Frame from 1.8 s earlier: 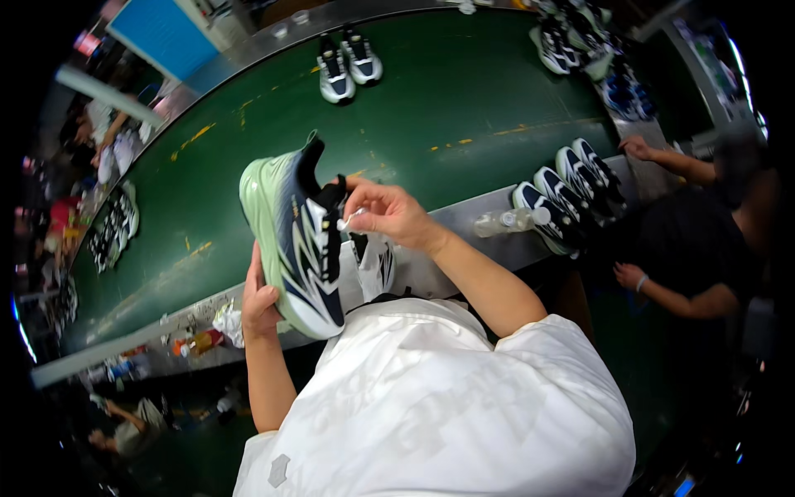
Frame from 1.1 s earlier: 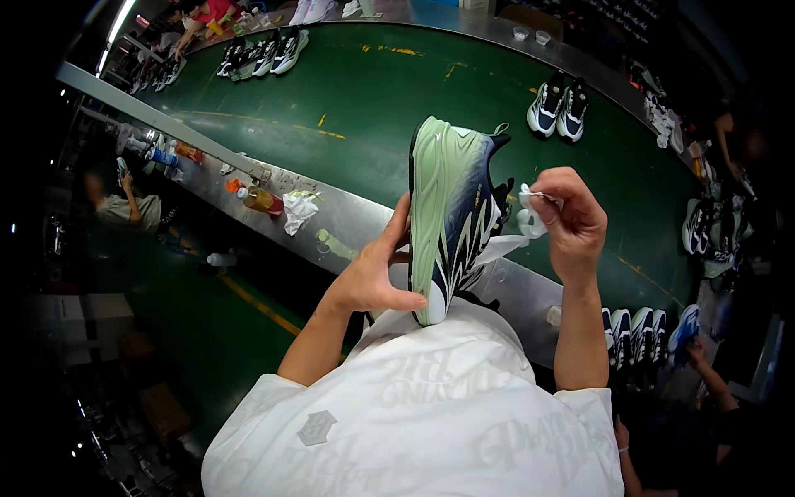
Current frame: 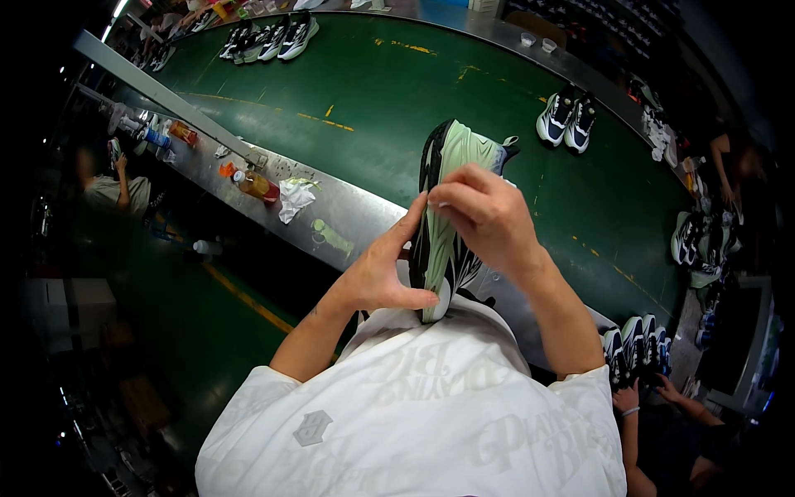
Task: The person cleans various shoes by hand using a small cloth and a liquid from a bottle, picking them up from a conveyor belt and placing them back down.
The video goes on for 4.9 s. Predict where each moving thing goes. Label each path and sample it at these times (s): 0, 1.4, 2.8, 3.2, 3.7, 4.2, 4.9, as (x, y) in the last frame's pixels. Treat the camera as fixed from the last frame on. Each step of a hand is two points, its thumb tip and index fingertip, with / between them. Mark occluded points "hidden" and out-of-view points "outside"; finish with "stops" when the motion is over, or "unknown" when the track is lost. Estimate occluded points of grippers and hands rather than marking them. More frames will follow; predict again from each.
navy and white sneaker with green sole: (447, 217) (452, 215) (409, 223) (416, 232) (420, 239) (412, 230) (409, 224)
navy and white sneaker with green sole: (492, 266) (492, 266) (492, 266) (492, 266) (479, 248) (471, 244) (453, 235)
small white cloth: (442, 205) (496, 217) (475, 309) (457, 320) (447, 316) (446, 308) (448, 299)
left hand: (434, 298)/(424, 194) (422, 226)/(425, 198) (386, 207)/(405, 216) (393, 223)/(412, 223) (412, 225)/(412, 219) (403, 215)/(417, 222) (412, 211)/(426, 192)
right hand: (442, 206)/(442, 199) (430, 276)/(432, 271) (472, 305)/(474, 303) (456, 283)/(461, 281) (446, 278)/(451, 276) (441, 285)/(445, 282) (461, 281)/(465, 277)

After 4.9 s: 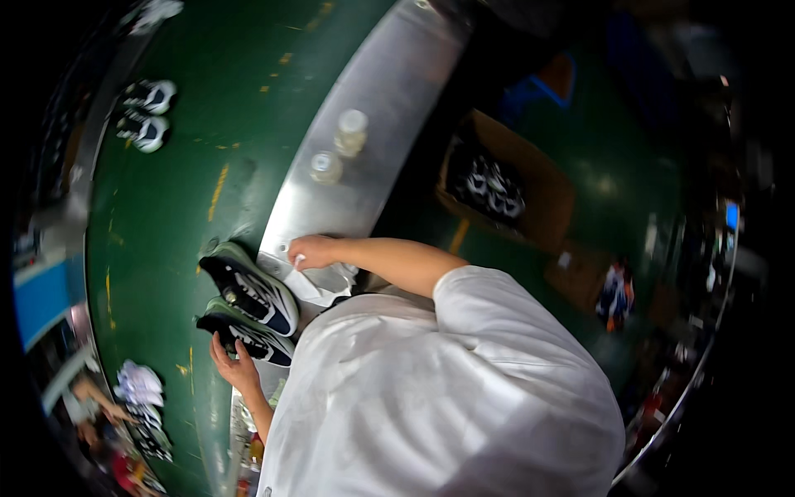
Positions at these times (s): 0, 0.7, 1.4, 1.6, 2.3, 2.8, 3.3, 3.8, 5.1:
navy and white sneaker with green sole: (248, 338) (242, 322) (166, 274) (146, 271) (140, 276) stops
navy and white sneaker with green sole: (252, 288) (255, 289) (168, 228) (145, 229) (137, 246) stops
small white cloth: (318, 283) (315, 282) (342, 290) (344, 293) (344, 293) (337, 290) (329, 286) (329, 292) (422, 273)
left hand: (236, 343)/(216, 333) (233, 306)/(227, 276) (164, 256)/(150, 237) (140, 257)/(129, 237) (207, 285)/(205, 281) (296, 358)/(317, 362) (286, 363)/(312, 361) (286, 367)/(312, 365) (284, 376)/(308, 376)
right hand: (298, 271)/(294, 265) (297, 271)/(294, 264) (336, 270)/(334, 266) (338, 275)/(335, 270) (339, 275)/(337, 270) (337, 278)/(333, 272) (334, 278)/(328, 273) (330, 283)/(327, 277) (393, 232)/(394, 223)

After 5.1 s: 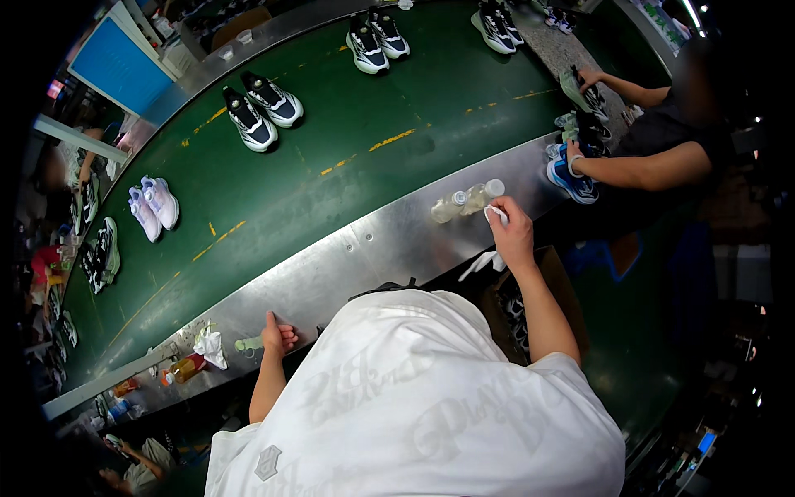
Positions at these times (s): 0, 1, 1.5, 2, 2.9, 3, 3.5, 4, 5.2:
small white cloth: (492, 256) (490, 235) (478, 236) (488, 229) (498, 223) (503, 224) (496, 225) (481, 229) (454, 182)
clear plastic bottle with white cap: (482, 195) (482, 195) (476, 201) (493, 195) (506, 186) (511, 184) (499, 181) (481, 191) (446, 199)
right hand: (492, 210)/(496, 205) (498, 189)/(502, 184) (479, 205)/(492, 194) (507, 185)/(519, 180) (535, 177)/(545, 181) (538, 182)/(534, 186) (531, 180)/(534, 184) (490, 183)/(504, 178) (447, 191)/(448, 174)

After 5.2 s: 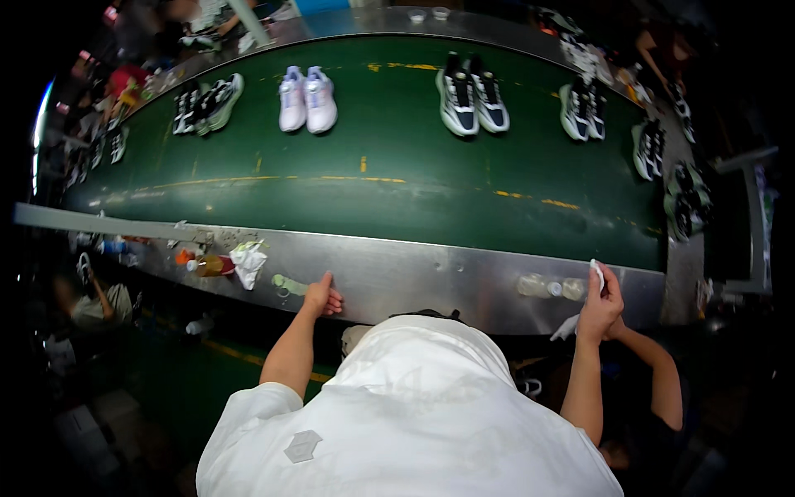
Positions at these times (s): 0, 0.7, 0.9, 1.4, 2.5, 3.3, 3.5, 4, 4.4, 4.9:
small white cloth: (596, 278) (429, 280) (429, 288) (422, 288) (432, 261) (408, 253) (404, 247) (388, 247) (374, 228) (351, 212)
lavender sneaker: (319, 101) (319, 101) (319, 101) (330, 120) (346, 271) (301, 250) (317, 257) (311, 257) (304, 253) (296, 250)
lavender sneaker: (292, 99) (292, 99) (292, 99) (306, 132) (296, 269) stops
left hand: (329, 272)/(338, 298) (313, 140)/(305, 116) (310, 94)/(313, 69) (321, 115)/(322, 113) (371, 285)/(349, 277) (313, 261)/(324, 235) (330, 278)/(335, 250) (329, 285)/(327, 260) (332, 289)/(322, 251) (330, 284)/(318, 242)
right hand: (587, 282)/(594, 268) (416, 269)/(415, 267) (423, 280)/(420, 277) (419, 280)/(416, 275) (426, 257)/(426, 253) (402, 233)/(398, 229) (399, 232)/(396, 226) (389, 224)/(387, 211) (373, 215)/(366, 203) (352, 214)/(340, 205)

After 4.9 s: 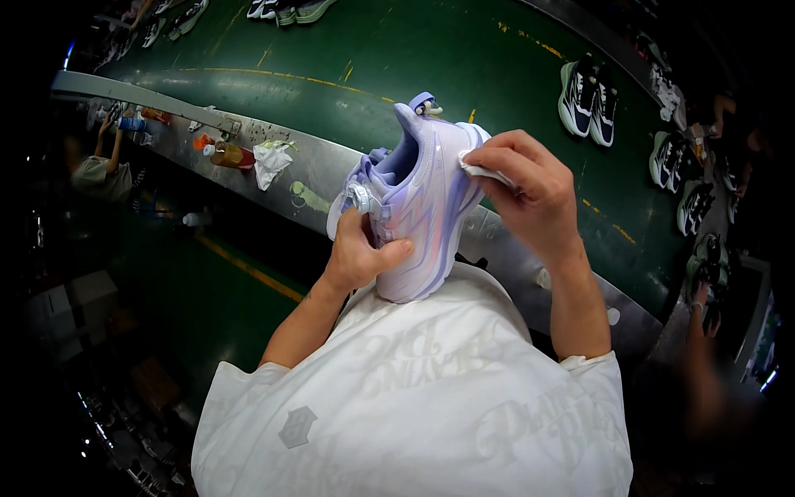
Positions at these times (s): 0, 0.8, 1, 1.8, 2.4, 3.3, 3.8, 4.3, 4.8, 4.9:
small white cloth: (484, 171) (442, 247) (438, 259) (440, 224) (426, 226) (416, 217) (438, 191) (442, 191) (445, 125) (439, 120)
lavender sneaker: (349, 199) (349, 199) (349, 199) (349, 199) (360, 196) (389, 196) (368, 164) (384, 160) (396, 164) (395, 166)
left hand: (407, 247)/(400, 185) (401, 224)/(407, 195) (401, 222)/(409, 193) (388, 198)/(384, 191) (362, 213)/(360, 193) (387, 225)/(390, 198) (368, 237)/(349, 157) (378, 242)/(365, 154) (373, 246)/(374, 160) (374, 249)/(375, 163)
right hand: (479, 173)/(477, 157) (446, 255)/(438, 239) (442, 267)/(435, 254) (445, 230)/(440, 219) (428, 230)/(424, 224) (415, 225)/(411, 218) (440, 196)/(436, 186) (442, 194)/(437, 183) (436, 131)/(433, 115) (434, 127)/(432, 111)

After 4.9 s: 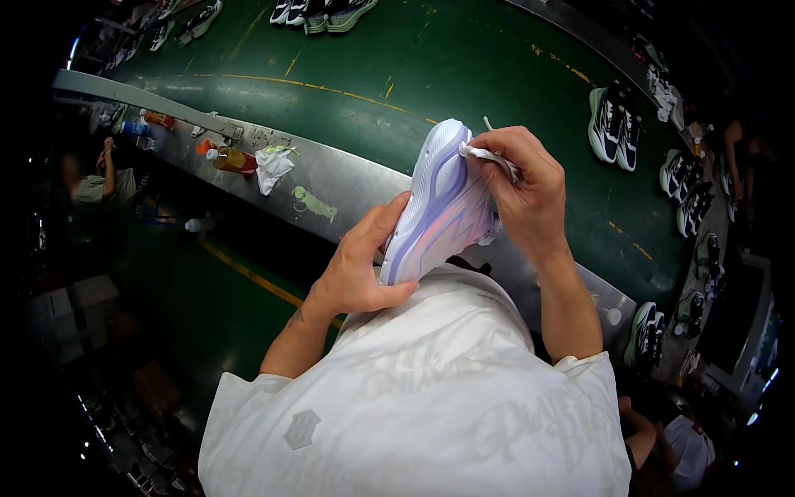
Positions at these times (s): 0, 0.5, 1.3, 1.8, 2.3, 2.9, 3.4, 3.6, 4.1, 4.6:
small white cloth: (487, 155) (462, 189) (498, 240) (503, 241) (467, 241) (455, 239) (458, 233) (451, 245) (443, 251) (438, 253)
lavender sneaker: (439, 206) (434, 204) (443, 191) (479, 190) (448, 190) (426, 186) (387, 196) (390, 195) (393, 170) (383, 175)
left hand: (406, 286)/(406, 193) (410, 278)/(406, 189) (408, 270)/(414, 202) (422, 242)/(441, 181) (392, 227)/(423, 173) (379, 219)/(406, 173) (358, 215)/(378, 215) (361, 211)/(367, 197) (394, 205)/(416, 190) (382, 190)/(407, 165)
right hand: (479, 162)/(480, 145) (453, 201)/(452, 186) (411, 258)/(407, 244) (427, 230)/(430, 217) (391, 214)/(394, 203) (379, 211)/(381, 197) (455, 230)/(461, 227) (452, 241)/(457, 239) (440, 242)/(442, 240) (434, 246)/(435, 244)

